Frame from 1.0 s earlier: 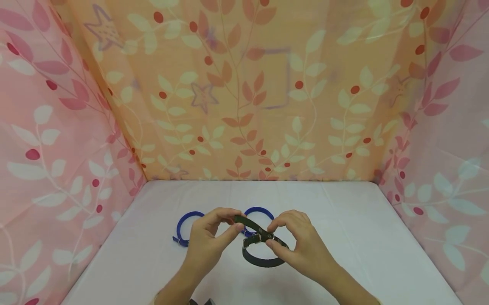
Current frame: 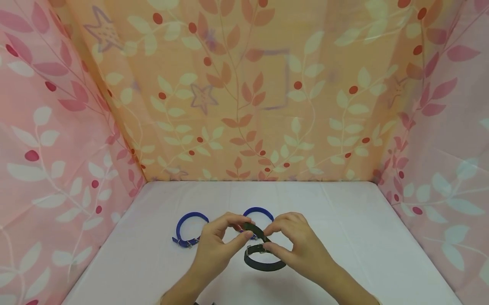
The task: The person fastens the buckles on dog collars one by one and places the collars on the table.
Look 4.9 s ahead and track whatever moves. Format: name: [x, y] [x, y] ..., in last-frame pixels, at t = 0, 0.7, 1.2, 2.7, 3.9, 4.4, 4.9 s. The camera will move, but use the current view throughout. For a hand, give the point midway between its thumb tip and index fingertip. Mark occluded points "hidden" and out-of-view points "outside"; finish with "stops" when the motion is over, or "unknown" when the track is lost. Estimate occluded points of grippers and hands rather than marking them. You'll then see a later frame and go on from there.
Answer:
dark green dog collar: [264, 252] [268, 250] [258, 241] [255, 245] [259, 244] [259, 249] [262, 246]
left hand: [250, 229] [268, 245] [257, 232] [256, 236] [256, 236] [253, 233] [243, 226]
right hand: [263, 243] [271, 236] [277, 224] [273, 245] [269, 238] stops

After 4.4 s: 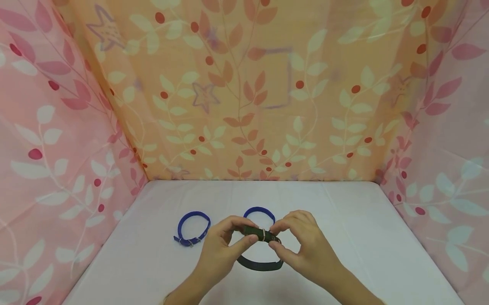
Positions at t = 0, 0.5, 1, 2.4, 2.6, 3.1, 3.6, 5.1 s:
left hand: [255, 233] [244, 225] [247, 223] [266, 241] [266, 242] [261, 235] [263, 236] [263, 241]

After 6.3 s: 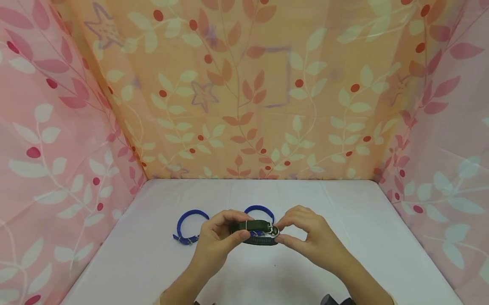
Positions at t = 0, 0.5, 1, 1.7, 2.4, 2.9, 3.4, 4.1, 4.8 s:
dark green dog collar: [258, 232] [265, 230] [269, 223] [270, 221] [272, 218] [274, 213] [288, 211] [299, 213] [304, 217]
left hand: [248, 227] [241, 222] [248, 220] [249, 217] [249, 217] [252, 214] [270, 211] [285, 213] [291, 217]
right hand: [274, 236] [282, 230] [287, 225] [288, 232] [292, 215] [297, 209] [308, 211] [316, 214] [319, 218]

